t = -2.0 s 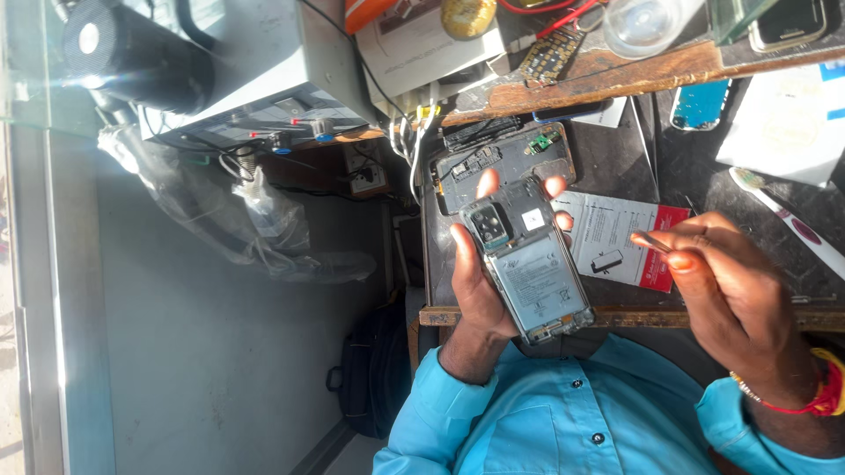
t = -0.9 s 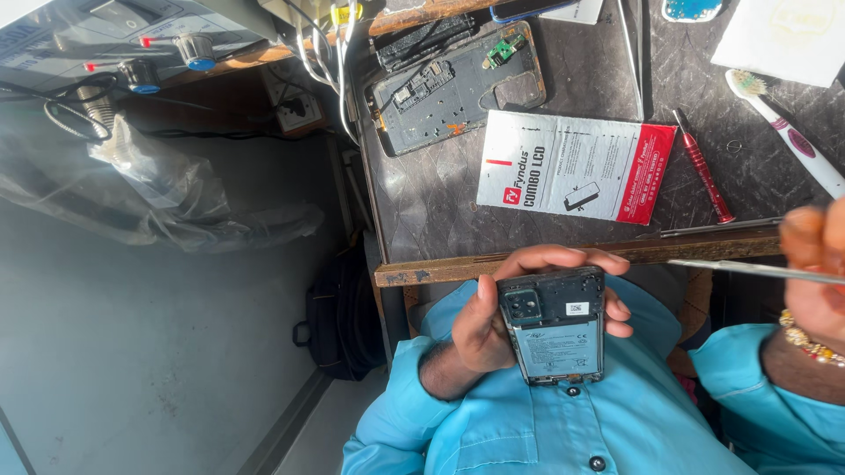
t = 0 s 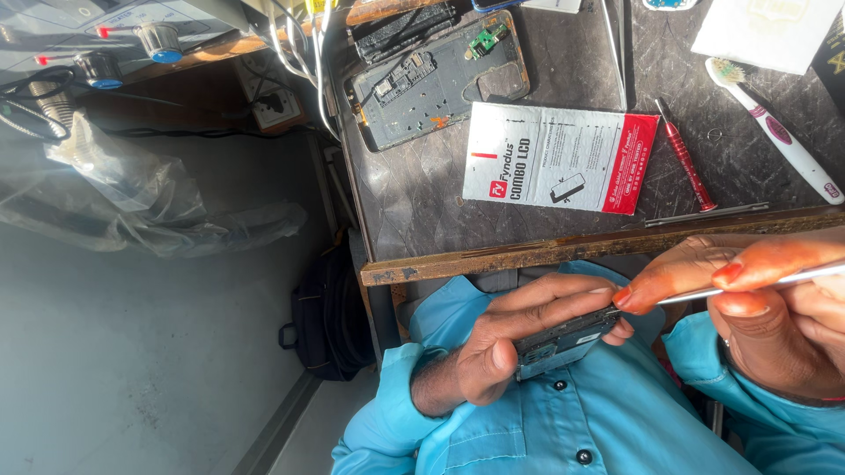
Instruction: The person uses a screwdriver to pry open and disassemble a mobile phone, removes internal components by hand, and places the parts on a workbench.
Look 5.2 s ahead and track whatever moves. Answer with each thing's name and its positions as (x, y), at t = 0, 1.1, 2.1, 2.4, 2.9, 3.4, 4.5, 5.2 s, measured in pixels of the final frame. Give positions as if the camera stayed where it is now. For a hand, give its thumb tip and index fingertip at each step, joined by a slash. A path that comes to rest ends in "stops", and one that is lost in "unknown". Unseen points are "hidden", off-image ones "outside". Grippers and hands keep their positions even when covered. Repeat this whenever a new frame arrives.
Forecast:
opened smartphone with exposed battery: (564, 340) (559, 339) (551, 338) (550, 337) stops
thin metal pry tool: (746, 285) (706, 278) (687, 248) (654, 257) (672, 331) (622, 212) (673, 262) (686, 306)
left hand: (501, 343)/(606, 297) (501, 316)/(603, 287) (492, 313)/(599, 292) (492, 314)/(599, 311) (494, 314)/(590, 282) (489, 305)/(593, 309) (489, 303)/(593, 284) (493, 300)/(593, 288)
right hand: (750, 302)/(702, 269) (662, 304)/(625, 280) (654, 294)/(630, 255) (630, 299)/(600, 261) (609, 329)/(610, 304) (610, 258)/(599, 226) (627, 293)/(598, 266) (609, 313)/(586, 297)

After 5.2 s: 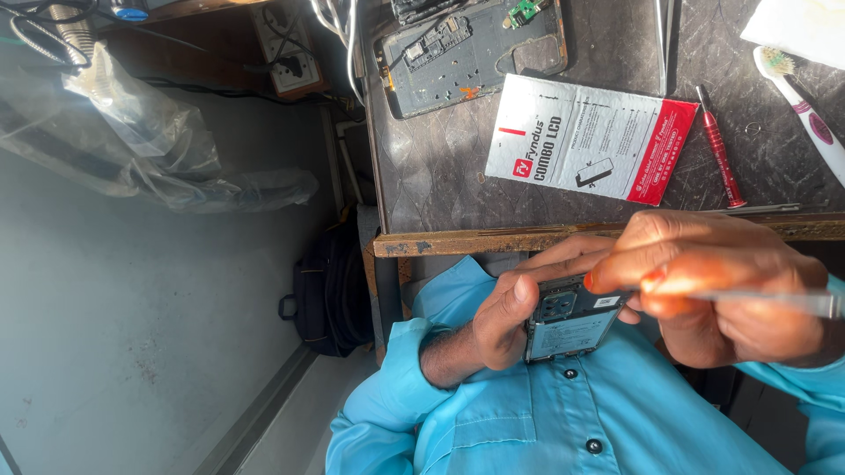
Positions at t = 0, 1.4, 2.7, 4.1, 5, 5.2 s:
opened smartphone with exposed battery: (574, 317) (580, 314) (589, 322) (576, 311) (577, 299) (570, 292)
thin metal pry tool: (733, 297) (668, 191) (647, 200) (678, 230) (693, 165) (728, 198)
left hand: (524, 277)/(625, 276) (533, 282)/(630, 271) (547, 303)/(628, 311) (543, 260)/(626, 258) (537, 245)/(620, 236) (519, 232)/(607, 223)
right hand: (643, 301)/(625, 280) (661, 238)/(651, 208) (639, 241)/(623, 223) (646, 264)/(619, 242) (677, 207)/(667, 178) (724, 208)/(722, 169)

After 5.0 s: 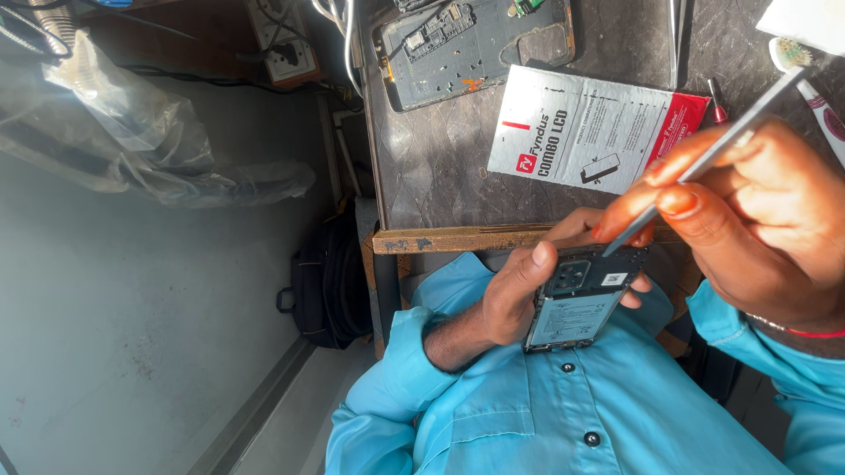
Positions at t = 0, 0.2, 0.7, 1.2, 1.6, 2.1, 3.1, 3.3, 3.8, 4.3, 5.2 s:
opened smartphone with exposed battery: (581, 297) (573, 289) (550, 271) (548, 269) (547, 267) (547, 270) (548, 266) (548, 265) (548, 261) stops
thin metal pry tool: (704, 161) (738, 195) (691, 321) (633, 307) (635, 301) (636, 296) (619, 294) (619, 298) (631, 299) (582, 312) (577, 310)
left hand: (541, 243)/(625, 232) (521, 229)/(611, 220) (474, 198)/(558, 183) (471, 189)/(551, 178) (467, 187)/(548, 173) (475, 186)/(557, 177) (473, 189)/(552, 178) (474, 189)/(554, 180) (471, 186)/(548, 174) stops
right hand: (686, 204)/(676, 173) (733, 205)/(732, 164) (643, 294)/(676, 285) (602, 294)/(623, 295) (606, 290)/(620, 289) (607, 292)/(613, 292) (592, 296)/(601, 289) (592, 298)/(604, 289) (605, 292)/(621, 287) (568, 326)/(563, 304) (563, 314)/(551, 298)

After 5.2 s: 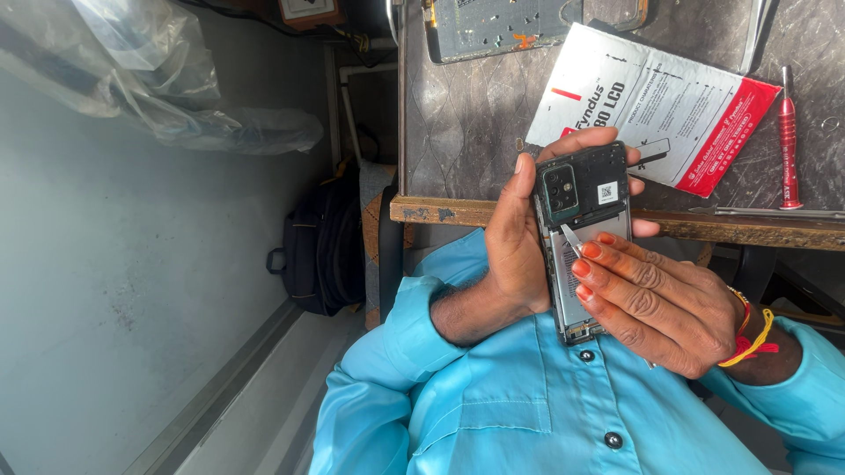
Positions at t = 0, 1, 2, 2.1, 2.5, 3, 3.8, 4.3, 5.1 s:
opened smartphone with exposed battery: (588, 241) (596, 243) (600, 172) (599, 171) (592, 170) (605, 170) (615, 174) (628, 172) (634, 171)
thin metal pry tool: (611, 298) (657, 277) (660, 298) (658, 293) (646, 290) (626, 299) (656, 294) (720, 279) (659, 304)
left hand: (517, 155)/(601, 149) (533, 152)/(607, 137) (519, 219)/(518, 98) (518, 221)/(518, 103) (522, 219)/(510, 101) (578, 221)/(514, 115) (643, 215)/(538, 132) (668, 228)/(563, 137) (664, 227)/(547, 126)
right hand: (594, 302)/(585, 284) (646, 256)/(651, 264) (616, 281)/(634, 255) (615, 276)/(637, 251) (609, 273)/(622, 252) (594, 279)/(603, 263) (615, 288)/(628, 269) (688, 267)/(697, 243) (619, 307)/(640, 279)

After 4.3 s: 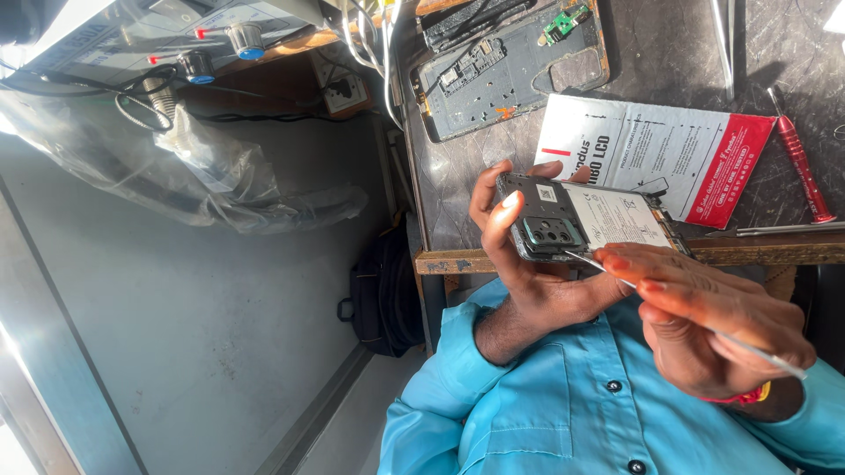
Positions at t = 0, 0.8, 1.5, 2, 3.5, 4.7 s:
thin metal pry tool: (684, 314) (634, 339) (670, 334) (679, 337) (603, 350) (680, 344)
left hand: (646, 263)/(521, 202) (639, 264)/(506, 193) (640, 271)/(511, 199) (634, 264)/(508, 201) (654, 263)/(513, 201) (639, 269)/(500, 205)
right hand: (653, 304)/(660, 280) (603, 342)/(608, 318) (628, 335)/(630, 306) (632, 330)/(627, 298) (589, 350)/(581, 328) (642, 346)/(636, 306)

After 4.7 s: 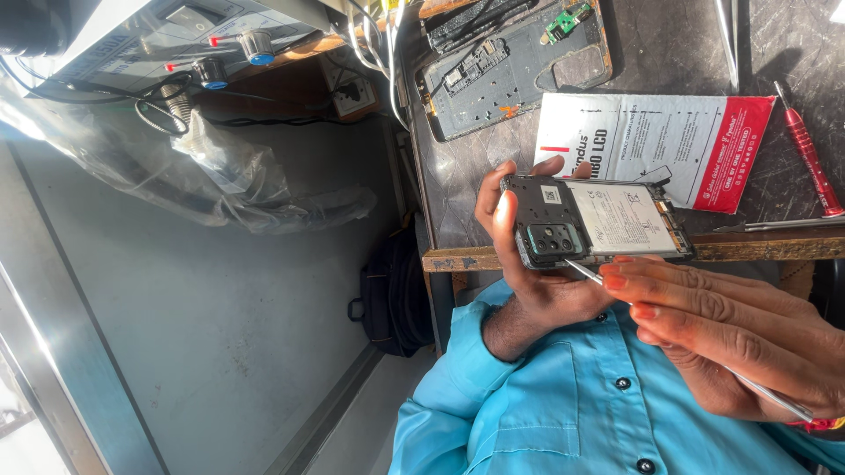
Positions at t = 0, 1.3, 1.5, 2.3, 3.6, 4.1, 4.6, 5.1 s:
opened smartphone with exposed battery: (594, 222) (597, 216) (599, 217) (602, 213) (617, 211) stops
thin metal pry tool: (687, 339) (674, 345) (651, 348) (624, 327) (652, 336) (668, 340) (685, 343) (716, 331)
left hand: (645, 264)/(503, 200) (645, 256)/(499, 193) (660, 259)/(502, 193) (645, 264)/(499, 189) (664, 262)/(530, 203) (667, 262)/(523, 198) (669, 265)/(528, 196) (646, 256)/(523, 190)
right hand: (648, 341)/(640, 301) (653, 334)/(637, 311) (639, 339)/(631, 312) (616, 329)/(614, 308) (645, 351)/(638, 317) (674, 358)/(653, 318) (661, 344)/(658, 312) (669, 343)/(655, 294)

